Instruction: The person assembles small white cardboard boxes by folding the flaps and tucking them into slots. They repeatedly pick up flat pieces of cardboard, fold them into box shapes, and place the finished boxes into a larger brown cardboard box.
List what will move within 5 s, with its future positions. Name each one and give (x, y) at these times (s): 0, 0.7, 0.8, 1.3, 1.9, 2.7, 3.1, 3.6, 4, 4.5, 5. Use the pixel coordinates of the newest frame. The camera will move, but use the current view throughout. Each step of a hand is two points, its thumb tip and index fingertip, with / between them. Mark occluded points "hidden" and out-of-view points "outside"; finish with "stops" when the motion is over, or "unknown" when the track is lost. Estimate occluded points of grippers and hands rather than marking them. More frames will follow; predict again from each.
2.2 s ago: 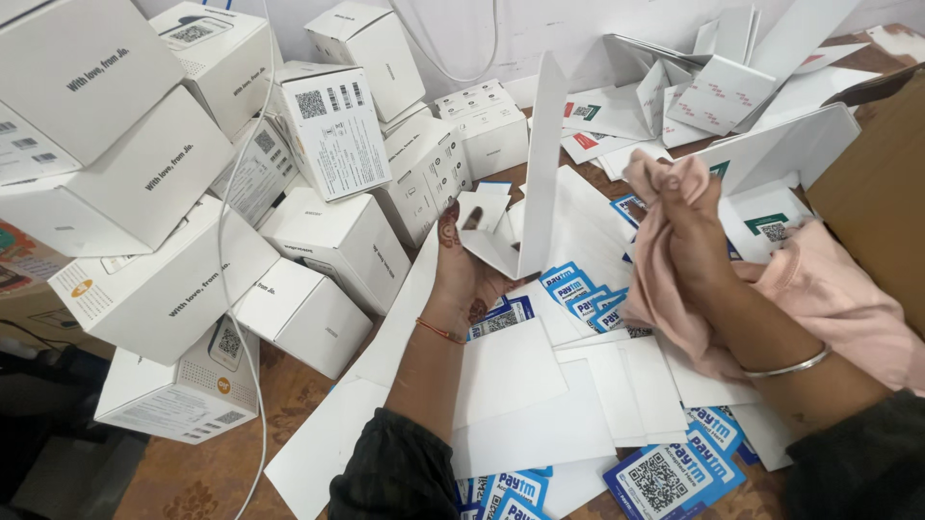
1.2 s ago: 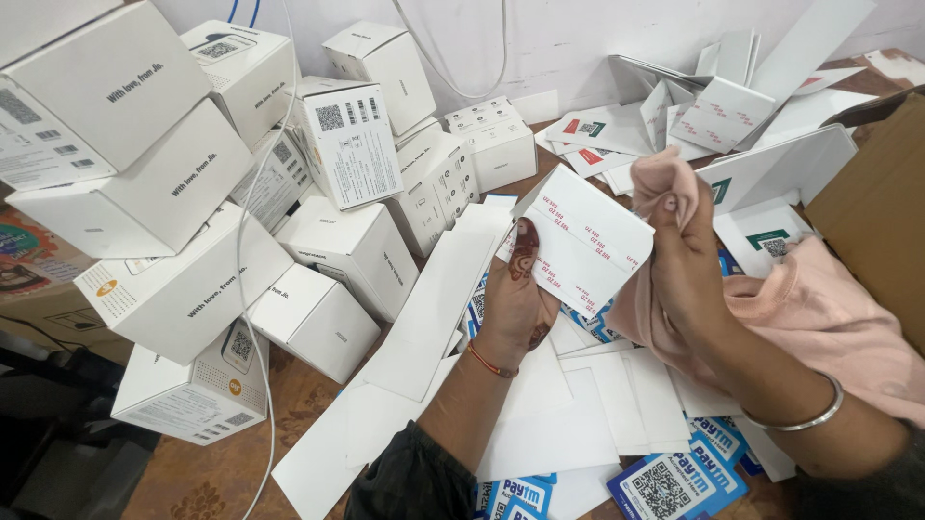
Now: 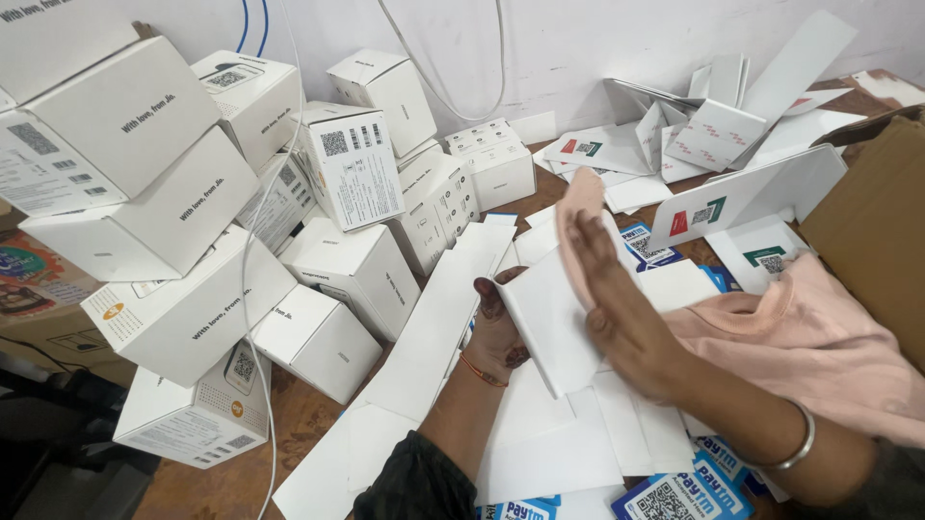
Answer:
pink cloth: (802, 332) (800, 330) (805, 330) (791, 321) (807, 344) (854, 424) (854, 424) (854, 424) (854, 424) (854, 424) (767, 320)
white folded QR code stand: (567, 311) (565, 345) (571, 338) (628, 265) (493, 284) (741, 146) outside outside outside hidden hidden
left hand: (464, 279)/(505, 283) (469, 307)/(529, 329) (474, 300)/(535, 311) (497, 240)/(553, 263) (444, 257)/(393, 235) (597, 127)/(640, 76) outside outside outside/(868, 181) (576, 284)/(561, 252) (538, 282)/(510, 271)
right hand: (591, 309)/(578, 230) (639, 249)/(624, 244) (664, 227)/(641, 256) (795, 196)/(757, 219) (574, 338)/(571, 302) (874, 330)/(844, 210) outside outside outside (662, 335)/(655, 252) (540, 279)/(554, 256)

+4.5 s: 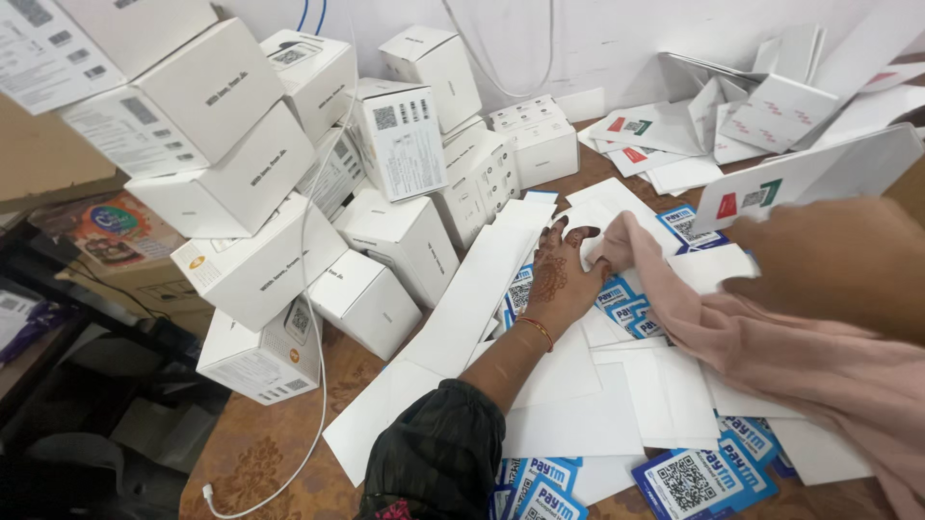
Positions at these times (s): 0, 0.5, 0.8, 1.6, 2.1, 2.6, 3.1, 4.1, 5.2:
pink cloth: (781, 347) (798, 309) (830, 312) (724, 256) (721, 254) (806, 304) (811, 304) (787, 292) (788, 312)
white folded QR code stand: (662, 127) (662, 127) (662, 127) (666, 121) (636, 98) (524, 238) (547, 250) (542, 254) (613, 230)
left hand: (608, 264)/(594, 232) (570, 261)/(543, 250) (581, 271)/(544, 247) (588, 272)/(553, 238) (599, 269)/(555, 235) (528, 253)/(506, 190) (542, 277)/(553, 240) (531, 263)/(554, 227) (615, 291)/(543, 213)
right hand: (688, 314)/(687, 234) (573, 259)/(588, 237) (580, 240)/(585, 231) (688, 142)/(703, 129) (673, 94)/(694, 77) (583, 289)/(572, 293) (568, 299)/(567, 279) (581, 273)/(575, 255) (586, 304)/(589, 280)

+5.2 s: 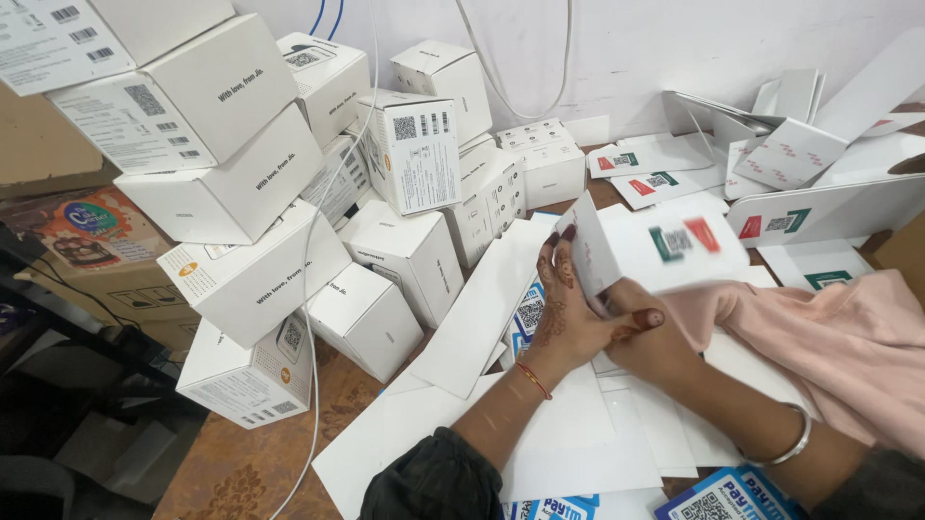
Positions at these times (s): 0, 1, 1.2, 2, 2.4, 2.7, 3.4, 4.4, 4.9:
pink cloth: (817, 339) (826, 312) (788, 314) (752, 300) (771, 309) (788, 308) (806, 319) (805, 332) (828, 334)
white folded QR code stand: (636, 248) (577, 308) (565, 301) (575, 313) (573, 311) (575, 309) (548, 285) (609, 223) (585, 259)
left hand: (635, 312)/(560, 229) (525, 261)/(513, 255) (527, 256)/(525, 253) (523, 250)/(528, 261) (531, 265)/(531, 246) (527, 263)/(526, 249) (486, 247)/(470, 256) (487, 230)/(524, 222) (496, 230)/(533, 214)
right hand: (602, 324)/(604, 299) (647, 265)/(646, 220) (566, 336)/(537, 301) (540, 299)/(530, 278) (546, 296)/(539, 257) (574, 325)/(540, 307) (642, 317)/(596, 294) (515, 301)/(505, 239) (657, 185)/(672, 192)

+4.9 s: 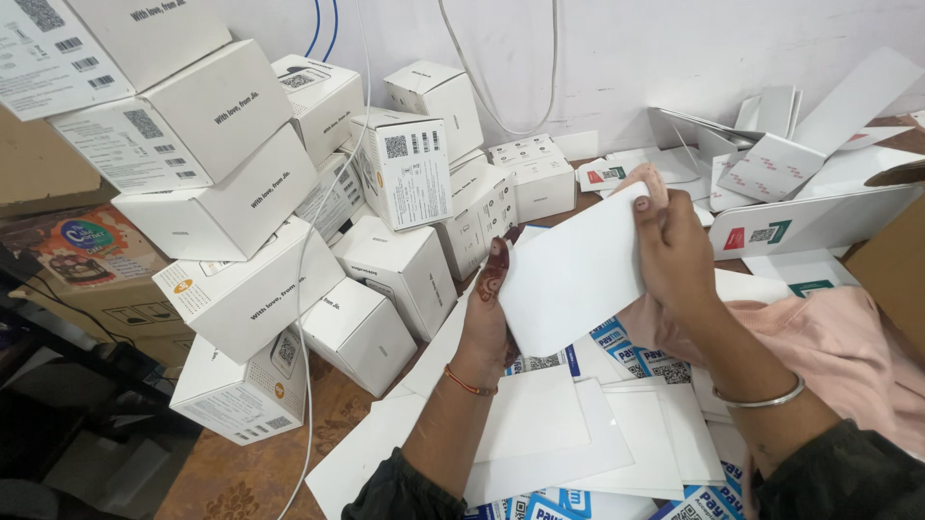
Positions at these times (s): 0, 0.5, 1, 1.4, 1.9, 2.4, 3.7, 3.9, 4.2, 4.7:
pink cloth: (809, 347) (815, 343) (804, 343) (778, 350) (809, 346) stops
white folded QR code stand: (575, 274) (597, 295) (558, 280) (552, 250) (493, 241) (537, 214) outside outside outside outside
left hand: (489, 247)/(525, 231) (500, 248)/(574, 217) (491, 245)/(544, 220) (477, 242)/(528, 212) (438, 222)/(457, 188) (402, 240)/(447, 211) outside outside outside outside
right hand: (643, 204)/(659, 211) (613, 239)/(591, 250) (577, 245)/(578, 180) (523, 315)/(519, 280) (552, 315)/(587, 327) (572, 271)/(584, 242) outside outside outside outside

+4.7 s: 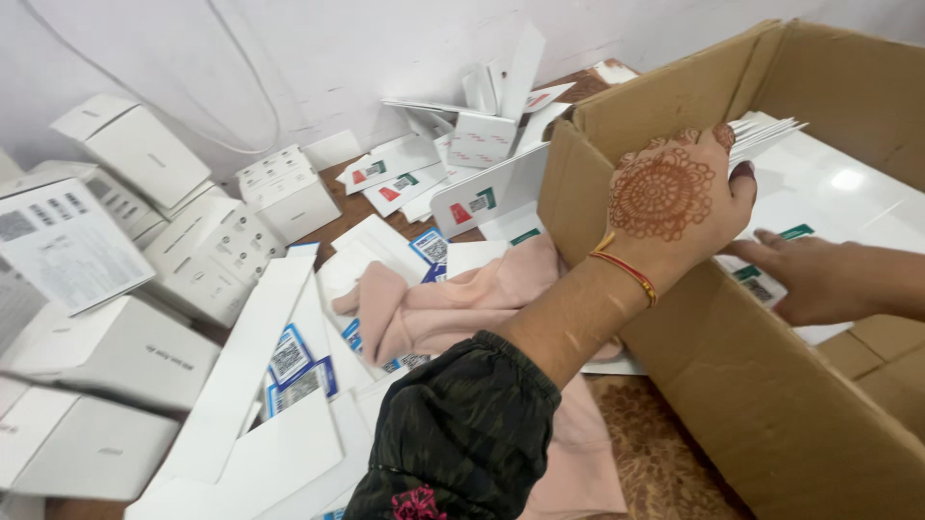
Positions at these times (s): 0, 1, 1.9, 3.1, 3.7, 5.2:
pink cloth: (470, 311) (524, 301) (489, 317) (540, 312) (538, 294) (540, 292)
white folded QR code stand: (481, 142) (481, 142) (479, 150) (250, 302) (300, 304) (358, 270)
left hand: (745, 170)/(725, 150) (384, 313)/(343, 280) (381, 304)/(344, 286) (193, 311)/(270, 247) (316, 304)/(324, 266) (299, 270)/(323, 254)
right hand: (755, 321)/(714, 243) (345, 306)/(349, 291) (504, 154)/(499, 138) (370, 300)/(362, 289) (406, 293)/(387, 243) (374, 312)/(358, 282)

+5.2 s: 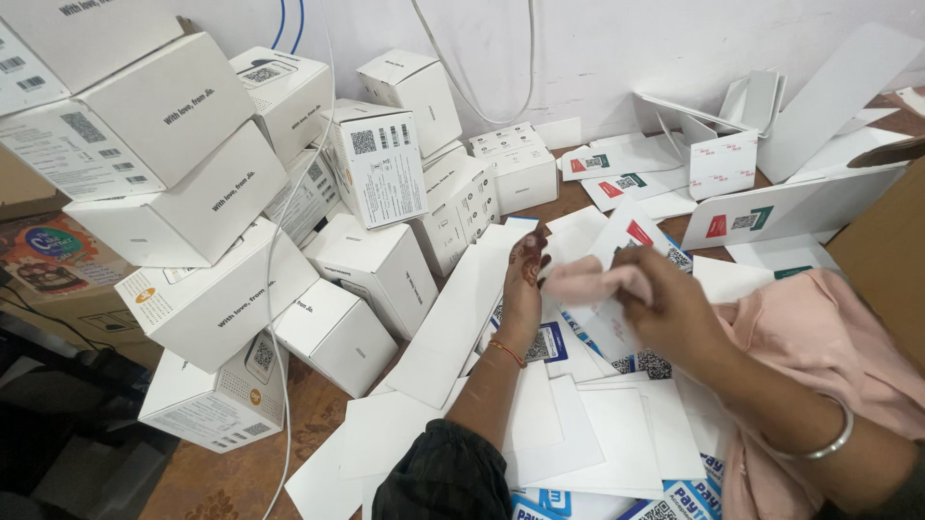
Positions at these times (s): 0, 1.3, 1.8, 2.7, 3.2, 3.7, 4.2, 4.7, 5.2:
pink cloth: (817, 332) (786, 330) (791, 331) (770, 333) (779, 336) (774, 320) (759, 333) (780, 338) (744, 314)
white folded QR code stand: (614, 253) (573, 282) (602, 296) (548, 272) (525, 277) (532, 249) (506, 239) (533, 253) (559, 252)
left hand: (537, 239)/(546, 230) (543, 285)/(542, 279) (556, 274)/(532, 246) (500, 227)/(493, 232) (394, 236)/(505, 175) (509, 258)/(514, 191) (448, 244)/(476, 179) (503, 303)/(524, 214) (608, 314)/(599, 297)
right hand: (621, 301)/(615, 266) (601, 329)/(594, 269) (553, 345)/(548, 303) (640, 293)/(628, 245) (598, 305)/(599, 301) (658, 209)/(660, 160) (543, 240)/(546, 189) (608, 211)/(594, 246) (674, 173)/(690, 131)

